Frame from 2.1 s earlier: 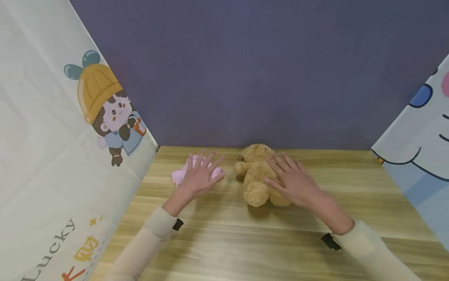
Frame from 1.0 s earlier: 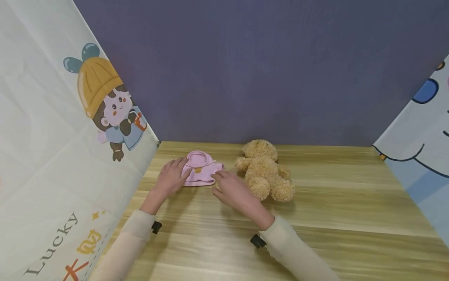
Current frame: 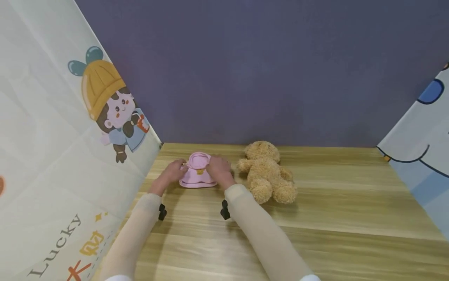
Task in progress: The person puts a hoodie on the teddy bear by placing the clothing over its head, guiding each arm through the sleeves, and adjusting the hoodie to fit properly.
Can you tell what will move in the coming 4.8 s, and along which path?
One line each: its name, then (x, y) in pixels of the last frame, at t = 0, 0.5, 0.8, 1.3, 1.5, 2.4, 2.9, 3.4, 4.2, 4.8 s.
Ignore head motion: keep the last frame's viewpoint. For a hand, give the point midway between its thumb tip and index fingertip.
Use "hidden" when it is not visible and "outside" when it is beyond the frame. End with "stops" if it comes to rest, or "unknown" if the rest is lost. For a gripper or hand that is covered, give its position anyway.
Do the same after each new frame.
pink toy hoodie: (199, 171) (199, 172) (198, 172) (198, 174) (198, 173) (212, 150) (248, 144) (268, 147) (264, 165) (264, 166)
left hand: (187, 165) (188, 167) (187, 168) (187, 169) (185, 166) (197, 141) (228, 134) (250, 136) (251, 153) (249, 155)
right hand: (211, 167) (216, 168) (218, 167) (215, 167) (214, 164) (230, 133) (264, 128) (285, 138) (284, 159) (284, 159)

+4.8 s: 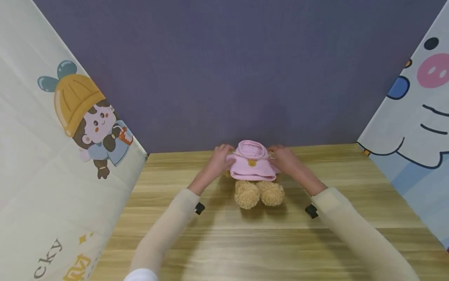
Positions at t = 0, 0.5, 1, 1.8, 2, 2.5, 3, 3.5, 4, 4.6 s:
pink toy hoodie: (252, 162) (252, 162) (251, 167) (250, 172) (251, 172) (254, 165) (249, 140) (248, 146) (248, 151) (249, 152)
brown teddy bear: (257, 186) (257, 185) (256, 190) (255, 197) (255, 197) (253, 190) stops
left hand: (237, 155) (241, 169) (241, 175) (240, 182) (241, 183) (242, 170) (236, 140) (238, 145) (240, 151) (240, 157)
right hand: (270, 154) (268, 167) (267, 176) (266, 182) (266, 184) (272, 175) (268, 141) (265, 146) (264, 151) (265, 158)

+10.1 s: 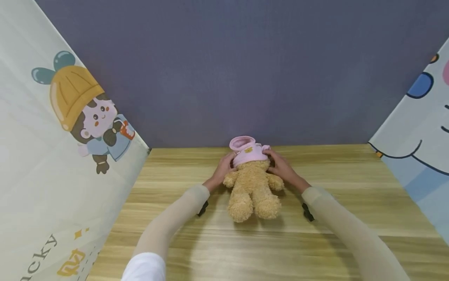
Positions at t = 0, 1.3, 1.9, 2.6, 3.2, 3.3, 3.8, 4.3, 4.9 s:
left hand: (240, 165) (244, 159) (247, 160) (245, 161) (251, 161) (252, 162) (247, 166) (246, 163) (250, 167)
right hand: (266, 161) (264, 159) (258, 158) (258, 162) (258, 157) (258, 158) (258, 164) stops

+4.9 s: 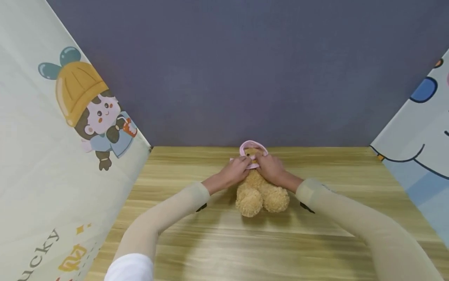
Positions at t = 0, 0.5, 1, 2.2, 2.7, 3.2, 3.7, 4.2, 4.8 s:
brown teddy bear: (258, 183) (260, 188) (259, 187) (262, 184) (264, 180) (262, 175) (263, 180) (264, 182) (260, 192)
left hand: (252, 167) (253, 165) (242, 166) (244, 169) (246, 158) (247, 157) (247, 158) (249, 158) (244, 168)
right hand: (259, 162) (259, 163) (269, 169) (274, 171) (277, 159) (274, 155) (275, 157) (276, 158) (273, 172)

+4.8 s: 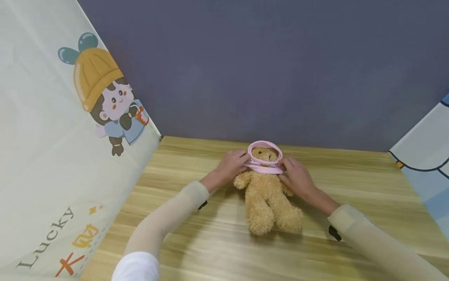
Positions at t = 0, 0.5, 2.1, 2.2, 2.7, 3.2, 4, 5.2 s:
pink toy hoodie: (265, 163) (262, 162) (266, 173) (265, 174) (263, 169) (261, 170) (266, 167) (249, 153)
brown teddy bear: (267, 190) (266, 187) (269, 190) (268, 191) (267, 187) (263, 185) (263, 186) (243, 187)
left hand: (253, 165) (251, 173) (261, 189) (260, 190) (258, 182) (253, 184) (262, 173) (270, 168)
right hand: (282, 172) (270, 175) (277, 186) (277, 187) (277, 183) (277, 183) (289, 179) (271, 171)

